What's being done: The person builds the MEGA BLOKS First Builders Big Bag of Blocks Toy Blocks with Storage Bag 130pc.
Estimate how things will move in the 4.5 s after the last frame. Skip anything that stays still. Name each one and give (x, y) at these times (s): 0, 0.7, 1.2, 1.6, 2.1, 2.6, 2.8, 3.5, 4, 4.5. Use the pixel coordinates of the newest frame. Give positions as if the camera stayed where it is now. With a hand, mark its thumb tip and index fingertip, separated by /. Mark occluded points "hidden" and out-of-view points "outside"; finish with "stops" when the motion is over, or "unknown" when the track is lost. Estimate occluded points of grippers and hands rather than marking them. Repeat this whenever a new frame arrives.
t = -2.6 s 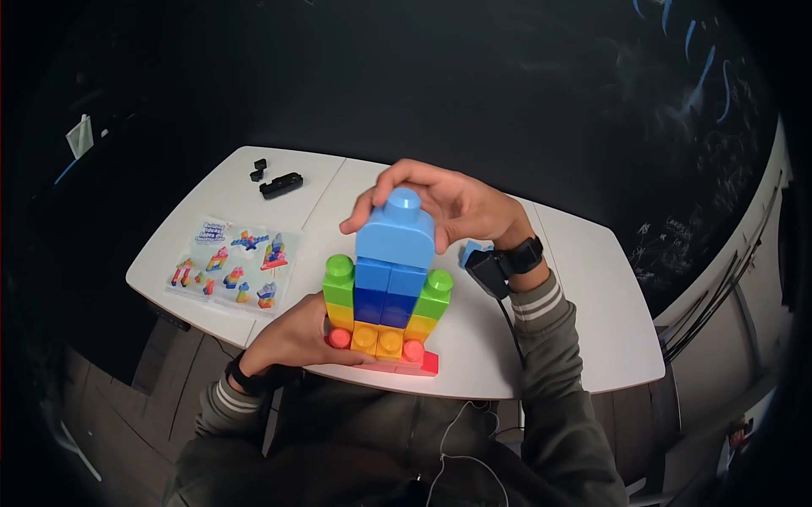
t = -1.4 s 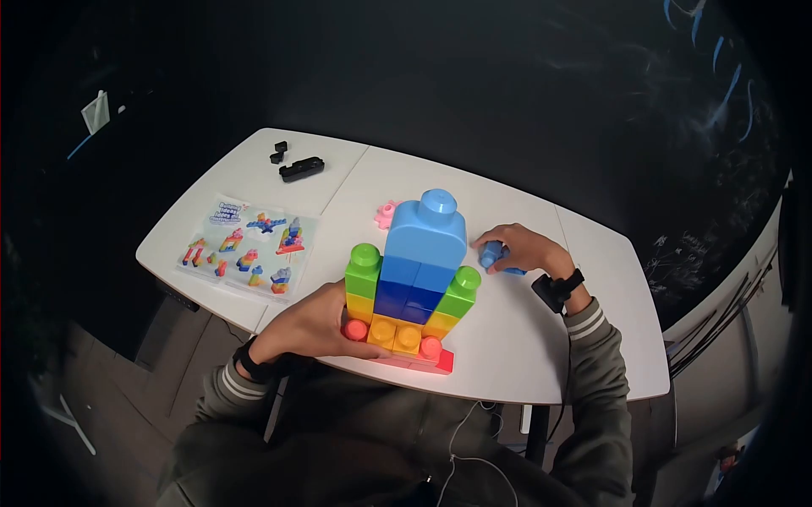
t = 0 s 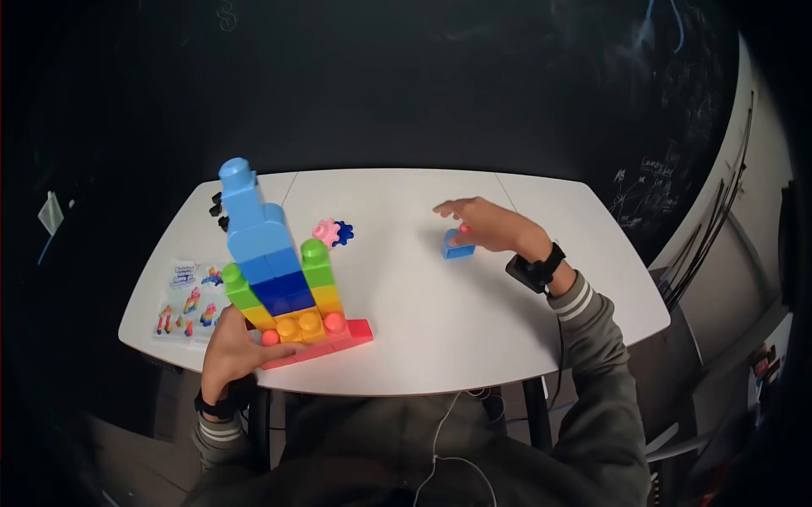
multicolored block tower: (283, 292) (380, 251) (417, 234) stops
small light blue single-stud block: (240, 189) (375, 143) (428, 140) stops
light blue block with axle peg: (457, 245) (465, 226) (544, 157) (392, 273) (389, 267) stops
red block with axle peg: (464, 229) (464, 229) (464, 229) (464, 229) (464, 229) (464, 229) (478, 234) (466, 273) (427, 264) (424, 269)
dark blue gear piece: (344, 232) (344, 232) (344, 232) (344, 232) (344, 232) (344, 232) (344, 232) (340, 243) (340, 249) (346, 255)
pink gear piece: (327, 233) (327, 233) (327, 233) (327, 233) (327, 233) (327, 233) (327, 233) (325, 249) (325, 250) (332, 255)
left hand: (304, 353)/(294, 309) (366, 307)/(365, 256) (369, 258)/(366, 230) (359, 278)/(370, 249) (378, 293)/(384, 245) (347, 265)/(347, 203) (344, 243)/(340, 202) (330, 260)/(336, 227) (332, 263)/(337, 238) (337, 269)/(342, 243)
right hand: (444, 236)/(430, 202) (449, 241)/(460, 212) (545, 146)/(557, 127) (399, 290)/(392, 244) (396, 285)/(391, 246) (480, 201)/(488, 186) (470, 242)/(471, 215) (477, 257)/(482, 241) (437, 266)/(445, 255) (440, 269)/(437, 248)

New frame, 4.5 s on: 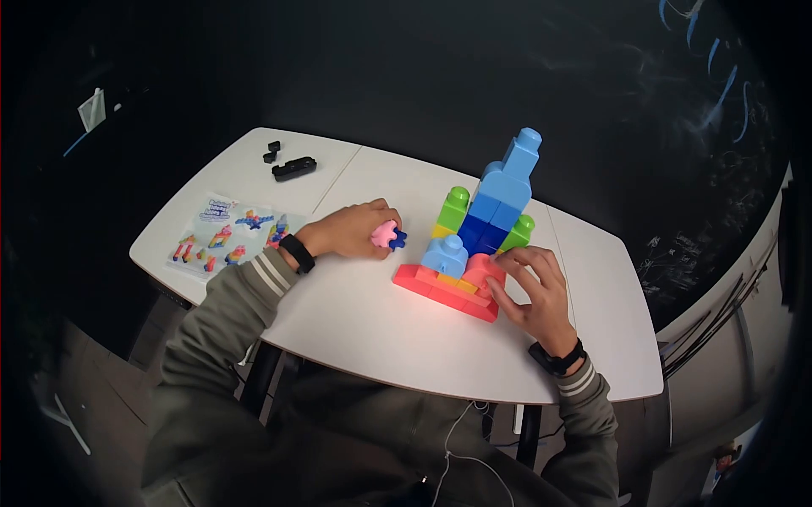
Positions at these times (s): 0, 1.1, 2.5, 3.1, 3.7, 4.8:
multicolored block tower: (482, 234) (482, 234) (475, 248) (468, 248) stops
small light blue single-stud block: (521, 153) (521, 153) (507, 157) (504, 155) (499, 153) (506, 150)
light blue block with axle peg: (445, 256) (445, 256) (445, 239) (443, 233) (442, 229) (445, 226)
red block with axle peg: (483, 273) (486, 273) (451, 279) (443, 270) (437, 264) (443, 264)
dark blue gear piece: (398, 238) (411, 242) (426, 232) (425, 238) (420, 233) (431, 229)
pink gear piece: (384, 234) (397, 235) (403, 226) (402, 227) (394, 220) (404, 215)
left hand: (386, 249)/(396, 226) (399, 253)/(407, 230) (408, 227)/(416, 223) (403, 241)/(407, 231) (399, 231)/(404, 224) (420, 229)/(420, 220)
right hand: (494, 277)/(500, 257) (514, 264)/(537, 211) (476, 290)/(490, 237) (470, 295)/(473, 246) stops

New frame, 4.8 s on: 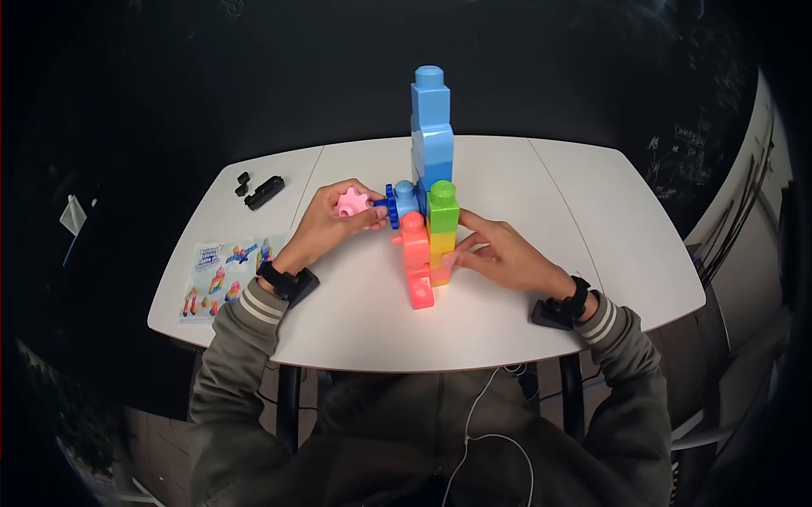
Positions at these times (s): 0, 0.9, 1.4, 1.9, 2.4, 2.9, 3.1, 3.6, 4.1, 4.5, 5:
pink gear piece: (353, 203) (337, 184) (379, 223) (390, 230) (392, 227) (392, 228) (390, 230) (392, 230) (394, 229) (397, 229) (400, 241)
left hand: (382, 209)/(381, 200) (358, 183)/(349, 175) (388, 243)/(376, 183) (396, 252)/(385, 208) (395, 241)/(386, 209) (395, 243)/(382, 213) (399, 247)/(381, 216) (400, 246)/(382, 216) (403, 244)/(383, 217) (396, 235)/(385, 216) (398, 232)/(380, 195)
right hand: (446, 259)/(439, 202) (453, 240)/(445, 201) (454, 239)/(445, 198) (452, 240)/(444, 198) (452, 241)/(445, 201) (452, 241)/(445, 196) (451, 242)/(444, 196) (454, 240)/(444, 206) (451, 243)/(444, 215) (449, 244)/(443, 211) (447, 249)/(437, 213)

